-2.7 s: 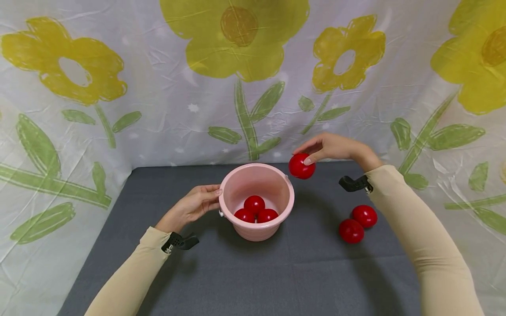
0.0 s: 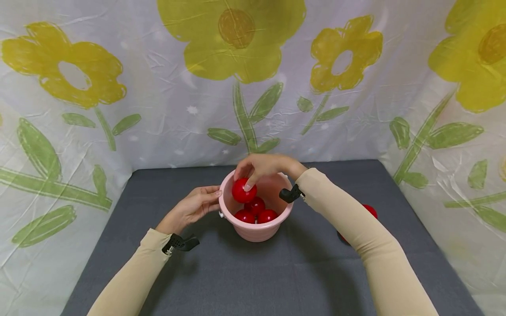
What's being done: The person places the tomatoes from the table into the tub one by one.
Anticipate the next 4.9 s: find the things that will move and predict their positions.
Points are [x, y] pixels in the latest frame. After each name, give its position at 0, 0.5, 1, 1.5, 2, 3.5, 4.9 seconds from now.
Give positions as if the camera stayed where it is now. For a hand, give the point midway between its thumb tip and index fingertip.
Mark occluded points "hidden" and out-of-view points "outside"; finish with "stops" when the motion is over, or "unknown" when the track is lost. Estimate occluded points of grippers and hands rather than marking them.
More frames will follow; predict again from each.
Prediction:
right hand: [235, 184] [237, 182] [244, 171] [275, 165] [309, 173] [352, 208] [357, 210]

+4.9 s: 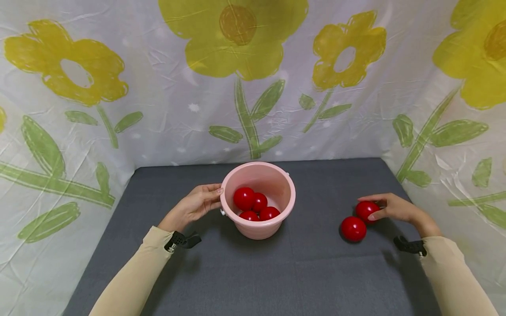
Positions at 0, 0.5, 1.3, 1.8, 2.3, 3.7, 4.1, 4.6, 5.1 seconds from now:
red tomato: [367, 212] [366, 202] [344, 184] [326, 173] [305, 164] [258, 181] [257, 187] [268, 197] [268, 197]
right hand: [359, 208] [357, 199] [335, 182] [319, 170] [298, 160] [249, 179] [247, 186] stops

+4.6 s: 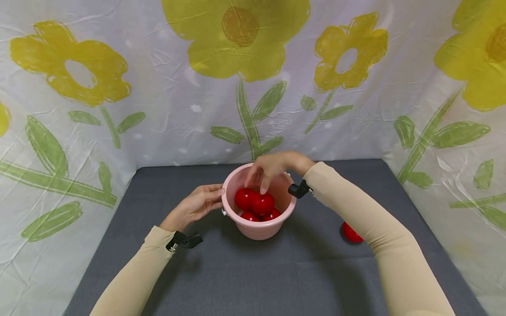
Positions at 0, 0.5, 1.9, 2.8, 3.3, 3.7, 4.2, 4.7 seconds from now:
red tomato: [351, 233] [351, 233] [351, 233] [351, 233] [354, 230] [355, 227] [356, 208] [343, 191]
right hand: [249, 189] [248, 186] [329, 191] [343, 224] [345, 225] [345, 222] [345, 204] [333, 187]

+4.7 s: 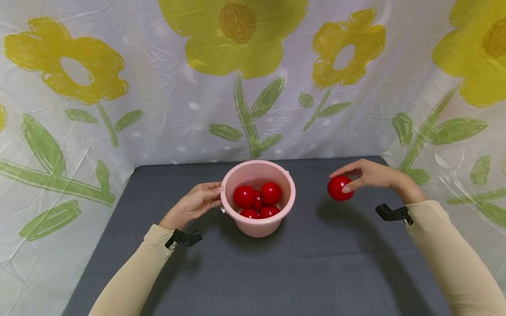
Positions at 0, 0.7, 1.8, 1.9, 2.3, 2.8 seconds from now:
red tomato: [341, 188] [317, 169] [271, 166] [267, 169] [259, 178] [256, 190]
right hand: [331, 184] [308, 164] [260, 161] [257, 164] [248, 176] [246, 188]

